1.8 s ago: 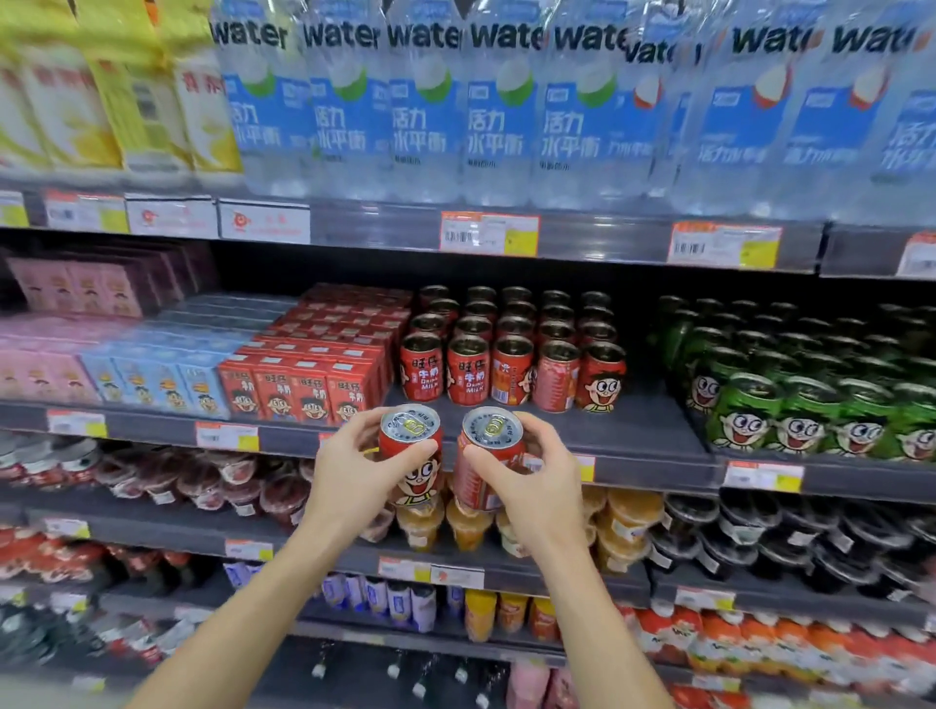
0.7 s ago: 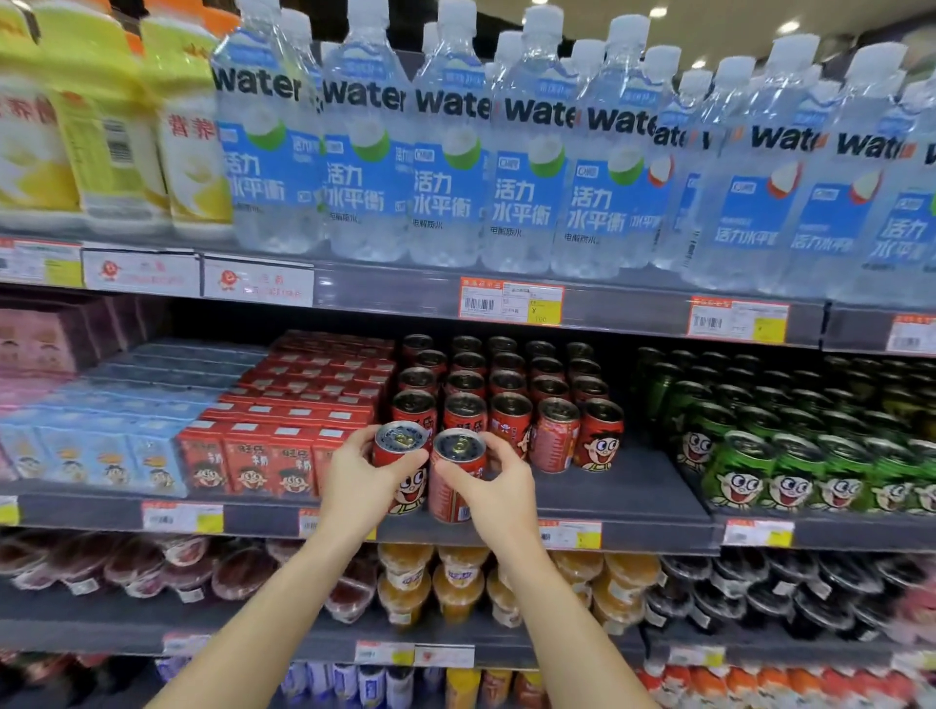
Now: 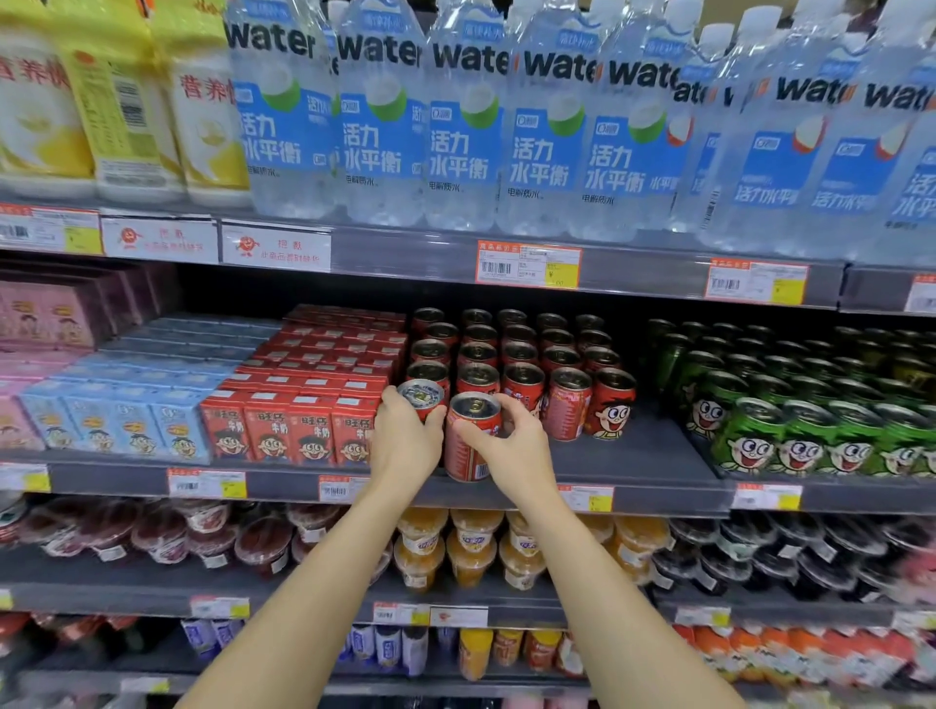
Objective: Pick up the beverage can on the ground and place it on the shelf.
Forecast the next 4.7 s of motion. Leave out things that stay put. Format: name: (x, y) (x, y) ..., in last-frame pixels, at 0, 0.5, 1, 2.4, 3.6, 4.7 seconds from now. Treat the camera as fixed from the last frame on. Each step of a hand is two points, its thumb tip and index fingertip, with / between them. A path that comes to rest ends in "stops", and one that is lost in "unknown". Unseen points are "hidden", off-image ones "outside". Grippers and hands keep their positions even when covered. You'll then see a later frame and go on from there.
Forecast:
left hand: (439, 403)/(397, 389) (438, 404)/(401, 387) (437, 446)/(392, 414) (440, 534)/(412, 465) (428, 520)/(414, 451) outside
right hand: (458, 418)/(482, 394) (460, 415)/(484, 392) (461, 419)/(480, 395) (464, 412)/(493, 392) (478, 527)/(505, 460) outside

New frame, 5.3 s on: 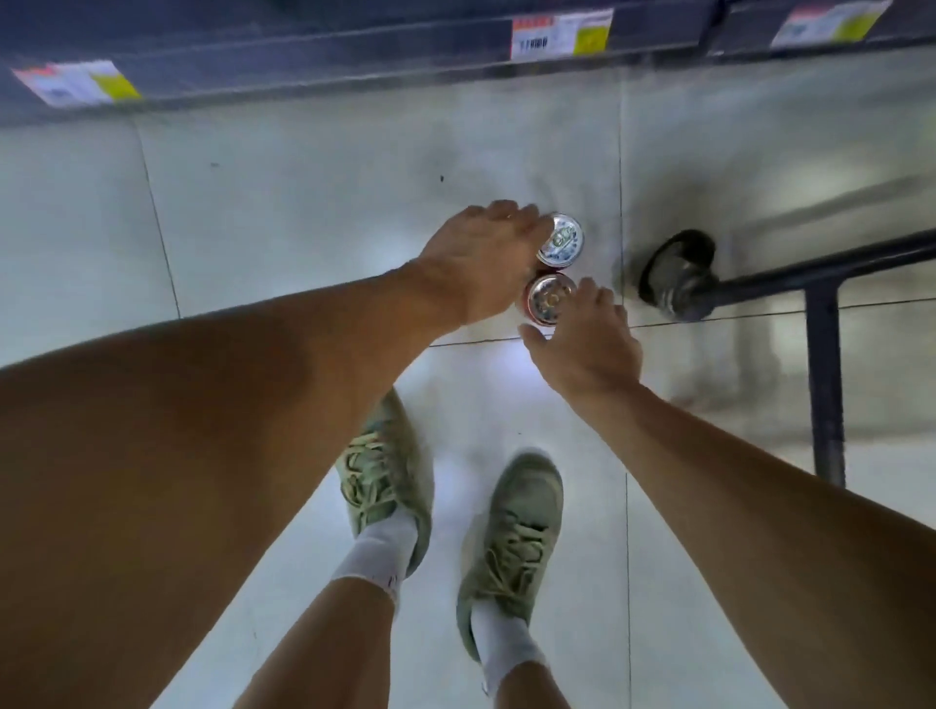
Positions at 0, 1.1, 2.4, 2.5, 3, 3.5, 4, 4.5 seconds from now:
red milk drink can: (557, 241) (469, 310) hidden hidden hidden hidden hidden hidden
red milk drink can: (548, 298) (559, 328) hidden hidden hidden hidden hidden hidden
left hand: (514, 267)/(540, 211) (456, 367)/(471, 262) unknown
right hand: (524, 323)/(577, 291) (522, 359)/(573, 321) unknown

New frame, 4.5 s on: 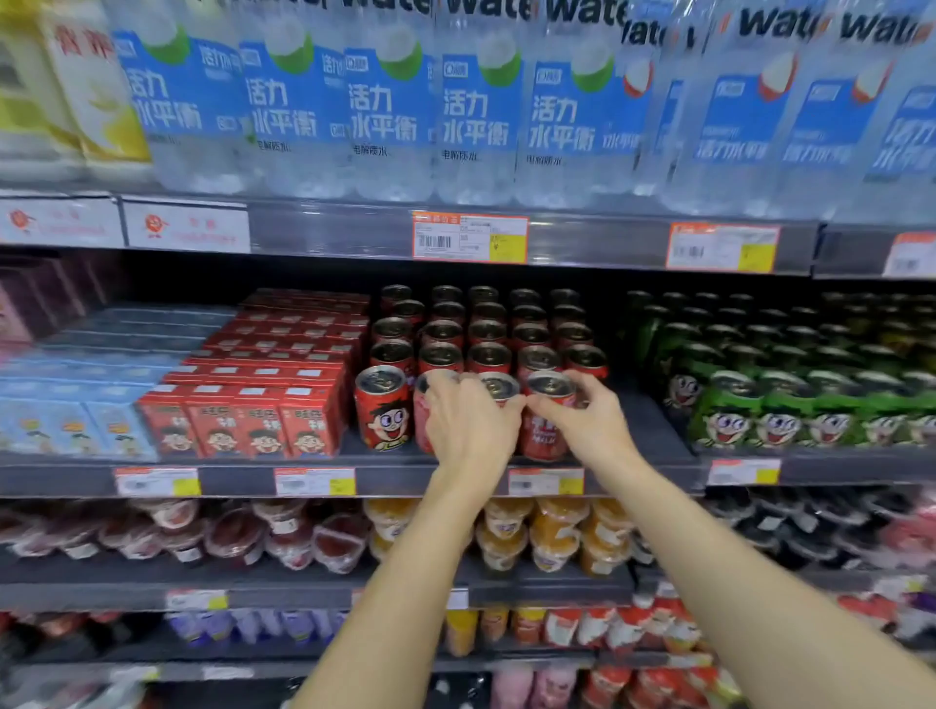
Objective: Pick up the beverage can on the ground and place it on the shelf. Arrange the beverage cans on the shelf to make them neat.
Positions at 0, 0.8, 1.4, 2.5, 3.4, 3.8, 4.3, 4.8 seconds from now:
left hand: (524, 388)/(470, 382) (517, 394)/(490, 396) (511, 410)/(477, 363) (489, 522)/(470, 461) (489, 517)/(471, 458) (484, 521)/(472, 457) (470, 527)/(467, 464) (553, 464)/(538, 464)
right hand: (526, 393)/(551, 374) (534, 403)/(555, 377) (530, 402)/(552, 375) (522, 412)/(560, 377) (524, 511)/(550, 447) (527, 510)/(549, 447) (551, 494)/(550, 444) (583, 420)/(597, 402)

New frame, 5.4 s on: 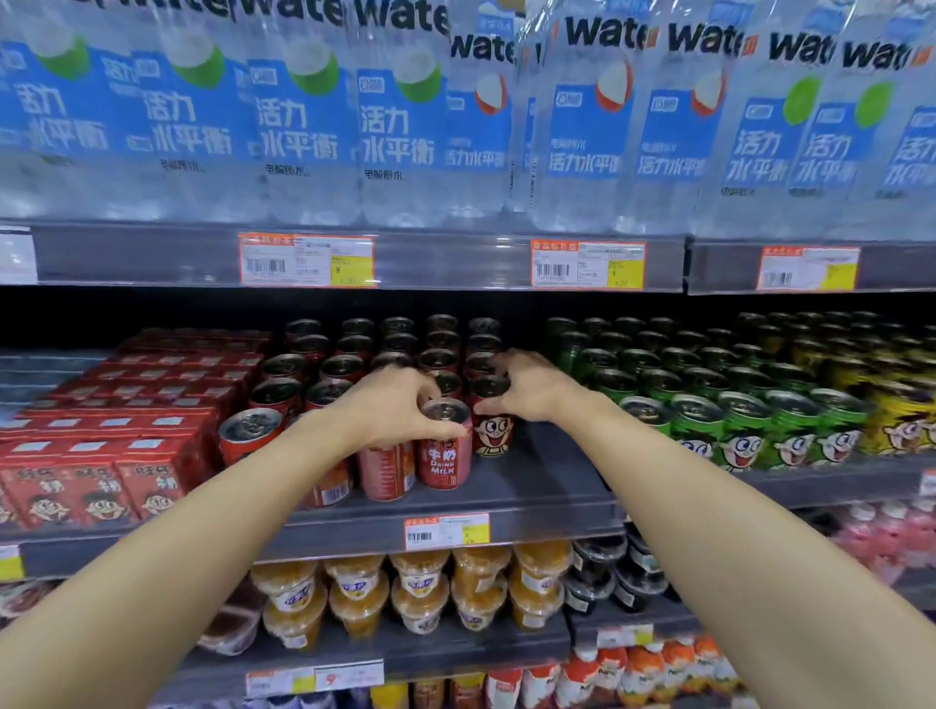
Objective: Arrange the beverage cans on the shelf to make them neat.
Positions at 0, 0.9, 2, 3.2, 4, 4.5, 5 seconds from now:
red milk drink can: (493, 417) (502, 452) stops
red milk drink can: (481, 367) (481, 367) (485, 384) (494, 397) stops
red milk drink can: (483, 344) (483, 344) (483, 344) (484, 353) (484, 359) (483, 366) (487, 370)
left hand: (469, 430)/(437, 414) (472, 440)/(439, 415) (461, 393)/(441, 360) (467, 368)/(446, 345) (452, 370)/(439, 347) (454, 371)/(440, 353) (456, 351)/(453, 343)
right hand: (477, 406)/(488, 368) (488, 448)/(499, 403) (476, 385)/(476, 365) (471, 367)/(479, 353) (471, 354)/(479, 325) (475, 368)/(471, 345) (474, 346)/(478, 345)

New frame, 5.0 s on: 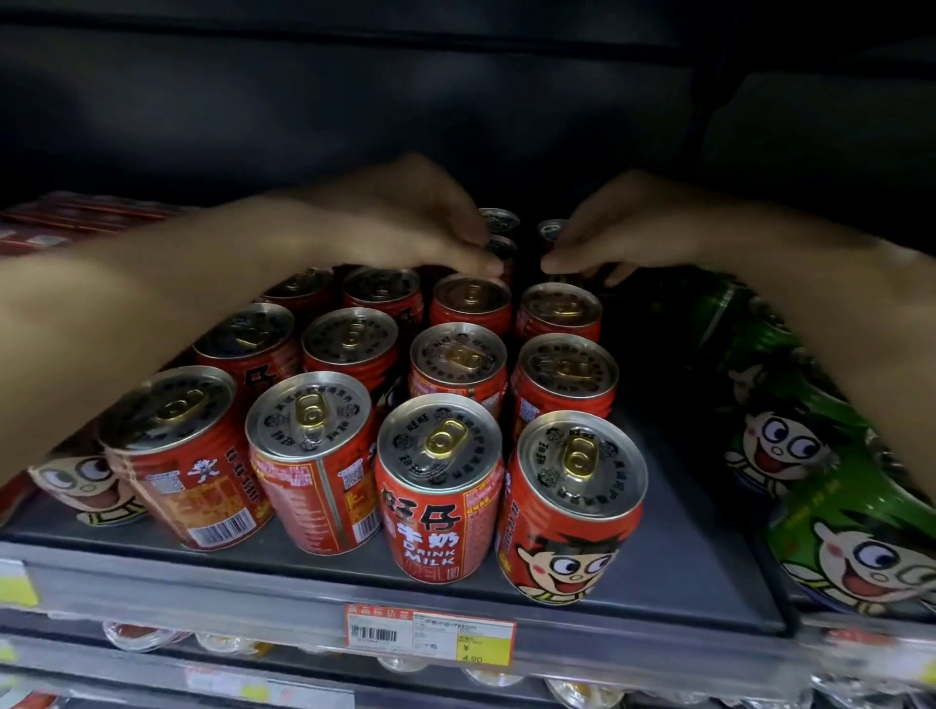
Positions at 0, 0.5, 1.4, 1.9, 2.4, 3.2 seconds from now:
red milk drink can: (557, 238) (563, 251) (554, 264) stops
left hand: (502, 270)/(501, 255) (508, 267)/(490, 234) (501, 270)/(480, 253) (491, 267)/(480, 243) (433, 254)/(415, 240) (425, 244)/(403, 234)
right hand: (541, 265)/(550, 263) (545, 249)/(564, 204) (553, 269)/(548, 239) (538, 242)/(543, 241) (455, 258)/(469, 245) (453, 246)/(474, 250)

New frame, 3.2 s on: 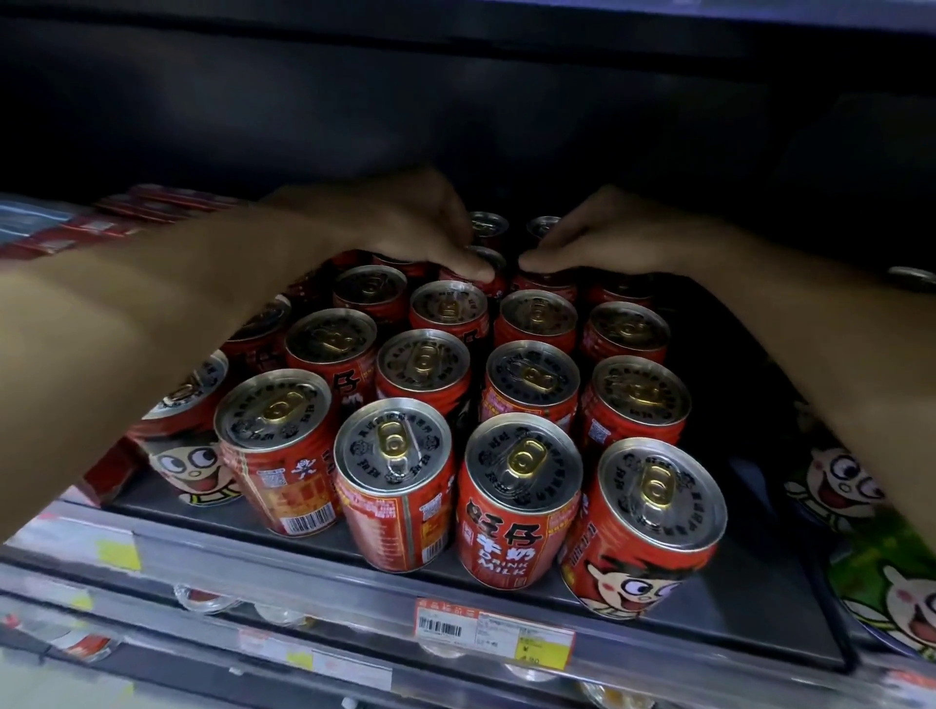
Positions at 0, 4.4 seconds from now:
left hand: (495, 258)/(471, 246) (358, 225)/(315, 224)
right hand: (521, 262)/(537, 264) (389, 231)/(417, 198)

